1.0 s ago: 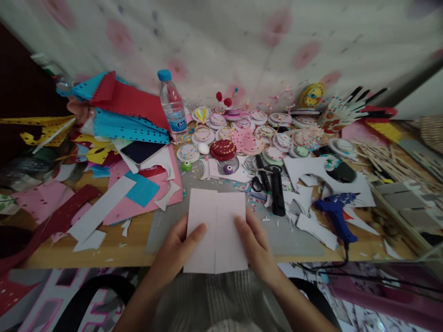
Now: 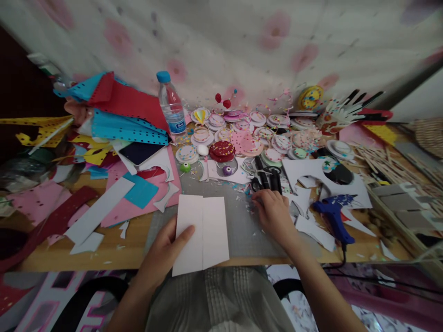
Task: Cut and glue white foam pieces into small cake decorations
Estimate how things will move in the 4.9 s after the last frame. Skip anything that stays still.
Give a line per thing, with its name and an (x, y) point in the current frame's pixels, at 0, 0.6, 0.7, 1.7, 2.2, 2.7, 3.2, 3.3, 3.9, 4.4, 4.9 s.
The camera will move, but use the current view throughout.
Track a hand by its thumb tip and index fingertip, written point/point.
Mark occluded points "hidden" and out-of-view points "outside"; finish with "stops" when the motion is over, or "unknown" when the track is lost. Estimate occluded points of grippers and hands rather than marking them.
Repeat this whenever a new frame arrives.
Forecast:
white foam sheet: (202, 233) (193, 240) (193, 240) (195, 238) (195, 238) (206, 240) (211, 249) (211, 250) (216, 248) (212, 232) (211, 217)
purple tweezers: (253, 195) (256, 202) (255, 202) (259, 202) (259, 212) (242, 237) (252, 247) (252, 246) (254, 245) (254, 234) (254, 217)
left hand: (196, 224)/(195, 214) (187, 231)/(188, 222) (188, 231)/(188, 222) (190, 228)/(190, 220) (190, 228)/(189, 219) (197, 231)/(197, 216) (198, 224)/(202, 225) (199, 224)/(202, 225) (202, 230)/(205, 232) (176, 211)/(210, 208) (208, 228)/(208, 189)
right hand: (255, 200)/(252, 200) (263, 192)/(260, 192) (261, 193)/(258, 192) (255, 197)/(258, 225) (249, 210)/(252, 215) (226, 239)/(224, 225) (233, 234)/(222, 225) (233, 233)/(222, 223) (237, 236)/(223, 223) (235, 227)/(245, 229) (250, 221)/(246, 221)

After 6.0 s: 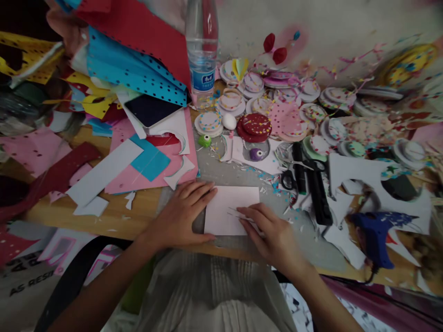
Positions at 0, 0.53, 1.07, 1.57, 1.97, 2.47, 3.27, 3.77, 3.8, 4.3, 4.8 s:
white foam sheet: (230, 210) (215, 206) (224, 204) stops
purple tweezers: (246, 219) (291, 206) (300, 223) (293, 253) (282, 301) (296, 229) (234, 217) (233, 213) (233, 213) (234, 210) (267, 217)
left hand: (214, 239)/(220, 191) (188, 221)/(191, 184) (192, 210)/(235, 238) (243, 267)/(243, 251) (251, 260)/(246, 261) unknown
right hand: (245, 221)/(235, 213) (286, 209)/(285, 198) (288, 217)/(281, 206) (281, 255)/(281, 223) (266, 268)/(270, 240) (288, 222)/(281, 213) (247, 221)/(232, 217) (248, 216)/(233, 216) (248, 216)/(233, 215) (248, 212)/(235, 212) (264, 215)/(255, 212)

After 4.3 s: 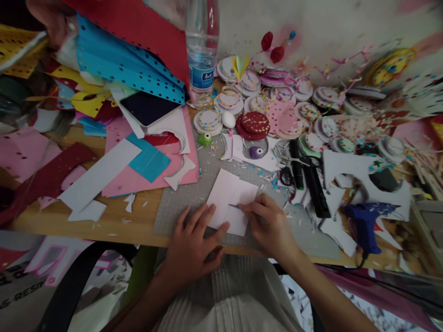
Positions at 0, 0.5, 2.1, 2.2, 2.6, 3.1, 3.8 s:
purple tweezers: (239, 207) (273, 213) (294, 217) (294, 217) (298, 215) (295, 215) (322, 232)
smartphone: (150, 107) (150, 107) (150, 107) (150, 107) (158, 99) (98, 69) (198, 185)
left hand: (216, 247)/(228, 226) (217, 244)/(227, 224) (28, 193)/(23, 171) (95, 157)/(90, 136) (166, 117)/(150, 91) (98, 67)/(108, 69) unknown
right hand: (250, 209)/(238, 210) (268, 212)/(260, 209) (281, 210)/(275, 202) (279, 210)/(274, 202) (279, 208)/(274, 201) (278, 207)/(272, 199) (183, 240)/(198, 181)

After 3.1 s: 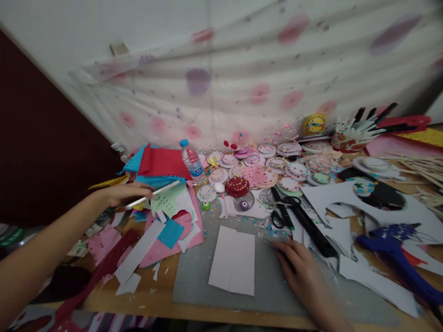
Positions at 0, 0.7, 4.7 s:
smartphone: (152, 195) (192, 239) (156, 206)
right hand: (278, 253)/(272, 246) (187, 280)/(194, 235) unknown

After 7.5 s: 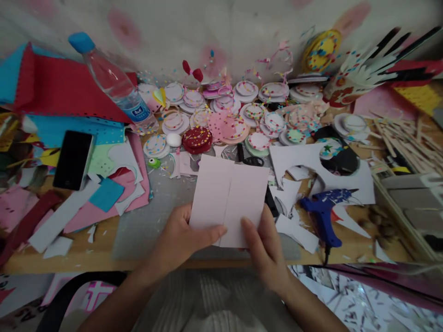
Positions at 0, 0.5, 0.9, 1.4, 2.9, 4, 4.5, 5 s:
white foam sheet: (229, 201) (217, 201) (153, 223) (142, 290) (162, 291) (170, 252) (166, 240) (152, 236)
black utility knife: (271, 203) (271, 203) (271, 203) (271, 203) (271, 203) (271, 203) (264, 183) hidden
left hand: (225, 228)/(223, 216) (208, 241)/(206, 234) (142, 243)/(145, 234) (137, 291)/(143, 293) (162, 260)/(165, 260) (137, 237)/(163, 215) (149, 241)/(152, 216) (138, 242)/(147, 232)
right hand: (245, 220)/(241, 200) (232, 224)/(230, 206) (211, 259)/(212, 254) (159, 286)/(163, 282) (165, 279)/(169, 258) (217, 236)/(192, 227) (260, 192)/(267, 186) unknown

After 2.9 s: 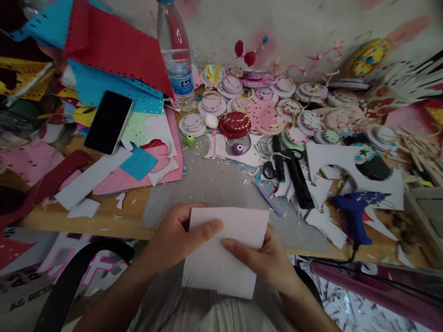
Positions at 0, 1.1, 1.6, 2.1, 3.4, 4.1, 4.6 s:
white foam sheet: (225, 251) (227, 217) (219, 206) (208, 199) (212, 210) (207, 211) (209, 207)
black utility knife: (299, 182) (299, 182) (298, 174) hidden (263, 243) (267, 239) (262, 251)
left hand: (223, 222)/(219, 225) (200, 195)/(211, 184) (203, 205)/(196, 185) (190, 204)/(199, 197) (207, 220)/(221, 211) (214, 224)/(226, 216) (215, 215)/(231, 204)
right hand: (224, 242)/(221, 224) (267, 211)/(248, 196) (296, 181)/(301, 178) unknown

